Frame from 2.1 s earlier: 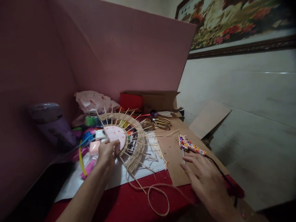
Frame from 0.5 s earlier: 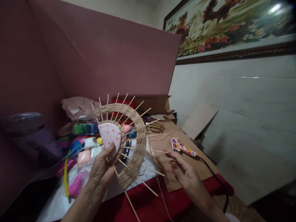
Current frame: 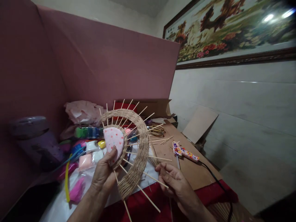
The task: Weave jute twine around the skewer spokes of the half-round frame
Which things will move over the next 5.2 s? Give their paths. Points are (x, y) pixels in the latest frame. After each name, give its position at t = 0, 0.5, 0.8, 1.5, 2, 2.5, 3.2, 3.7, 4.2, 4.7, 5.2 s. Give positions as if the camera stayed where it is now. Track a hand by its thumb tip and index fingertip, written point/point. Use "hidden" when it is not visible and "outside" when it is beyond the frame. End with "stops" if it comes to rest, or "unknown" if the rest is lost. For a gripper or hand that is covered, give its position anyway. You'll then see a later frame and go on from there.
half-round woven skewer frame with pink dotted center: (125, 141) (124, 140) (125, 139) (128, 145) (133, 151) (133, 151) (134, 150) (134, 150) (135, 150) (137, 153) (135, 145)
jute twine strand: (157, 168) (162, 171) (158, 173) (163, 171) (164, 185) (161, 189) (162, 191) (162, 192) (163, 189) (167, 184) (163, 166)
left hand: (118, 150)/(118, 145) (116, 149)/(116, 144) (117, 149)/(116, 144) (120, 149)/(121, 144) (125, 151)/(125, 144) (141, 170)/(139, 173) (142, 169)/(141, 175) (140, 169)/(140, 174) (143, 167)/(143, 173) (130, 153)/(127, 151) (126, 151)/(126, 149)
right hand: (161, 168)/(156, 171) (168, 174)/(163, 171) (164, 187)/(157, 178) (172, 165)/(163, 166) (157, 166)/(151, 172) (150, 170)/(147, 173) (149, 171)/(146, 172) (150, 171)/(146, 172) (152, 169)/(148, 170) (159, 166)/(155, 166) (165, 166)/(161, 166)

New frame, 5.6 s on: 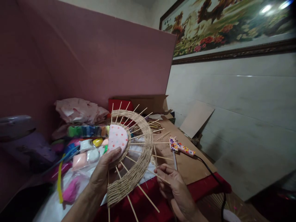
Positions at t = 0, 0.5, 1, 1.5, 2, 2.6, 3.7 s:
half-round woven skewer frame with pink dotted center: (130, 143) (122, 139) (123, 136) (123, 138) (122, 139) (123, 138) (127, 141)
jute twine strand: (156, 165) (153, 169) (148, 172) (148, 172) (162, 169) (166, 166) (154, 172)
left hand: (121, 150)/(121, 146) (116, 146)/(116, 144) (118, 147)/(116, 145) (117, 146)/(117, 144) (115, 147)/(116, 145) (116, 147)/(116, 144) (117, 149)/(119, 145)
right hand: (157, 169)/(158, 173) (157, 175)/(153, 174) (153, 187)/(145, 181) (154, 188)/(146, 178) (168, 179)/(165, 176) (175, 176)/(171, 175) (159, 187)/(155, 189)

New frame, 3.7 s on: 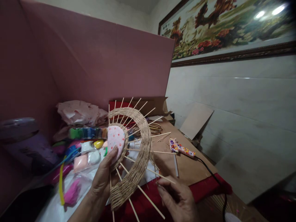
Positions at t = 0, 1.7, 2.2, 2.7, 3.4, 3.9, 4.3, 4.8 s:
jute twine strand: (155, 173) (154, 173) (153, 174) (153, 176) (154, 176) (149, 177) (149, 175) (155, 174)
right hand: (160, 187)/(156, 190) (159, 190)/(156, 192) (156, 191)/(155, 194) (158, 191)/(154, 190) (161, 194)/(153, 191) (154, 193)/(145, 185) (156, 192)/(147, 182) (164, 195)/(156, 186)

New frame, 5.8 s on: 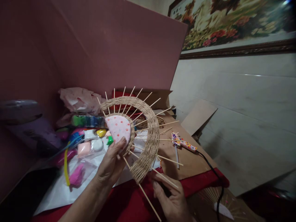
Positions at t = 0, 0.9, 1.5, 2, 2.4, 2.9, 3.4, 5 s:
half-round woven skewer frame with pink dotted center: (132, 126) (125, 121) (127, 122) (129, 124) (129, 124) (129, 126) (130, 126) (139, 131)
jute twine strand: (153, 171) (154, 171) (154, 170) (162, 165) (159, 159) (165, 157) (171, 163) hidden
left hand: (126, 139)/(128, 135) (128, 140)/(127, 134) (130, 142)/(129, 136) (130, 142)/(129, 137) (129, 142)/(129, 138) (129, 142)/(130, 137) (130, 143)/(130, 135) (137, 148)/(150, 153)
right hand: (154, 183)/(148, 177) (159, 186)/(151, 175) (158, 182)/(149, 174) (164, 167)/(157, 163) (164, 157)/(161, 155) (175, 155)/(173, 154) (185, 159)/(182, 157) unknown

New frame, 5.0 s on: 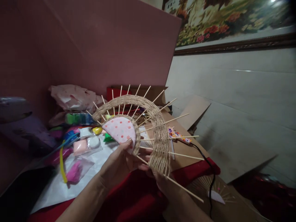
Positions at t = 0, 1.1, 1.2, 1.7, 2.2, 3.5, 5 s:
half-round woven skewer frame with pink dotted center: (135, 125) (126, 122) (126, 122) (131, 125) (133, 126) (131, 127) (141, 135)
jute twine strand: hidden (158, 186) (157, 185) (154, 185) (162, 186) (166, 147) (169, 142)
left hand: (133, 141)/(147, 146) (131, 137)/(139, 140) (130, 137)/(138, 140) (133, 138)/(141, 139) (132, 140)/(138, 145) (128, 138)/(135, 144) (133, 142)/(130, 165)

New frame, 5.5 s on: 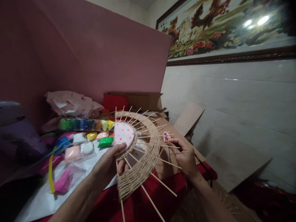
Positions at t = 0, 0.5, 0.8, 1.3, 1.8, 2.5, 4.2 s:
half-round woven skewer frame with pink dotted center: (136, 139) (139, 143) (141, 144) (141, 145) (141, 144) (132, 135) (144, 136)
jute twine strand: (166, 146) (168, 148) (169, 147) (170, 149) (169, 148) (154, 153) hidden
left hand: (127, 146)/(126, 164) (128, 149)/(122, 172) (131, 150)/(122, 173) (128, 148)/(116, 170) (128, 149)/(126, 163) (126, 140)/(136, 139) (145, 141)/(150, 139)
right hand: (169, 143)/(168, 144) (172, 142)/(172, 143) (171, 143)/(171, 143) (174, 145)/(174, 145) (167, 145)/(167, 149) (156, 151)/(152, 153) (159, 122)/(150, 124)

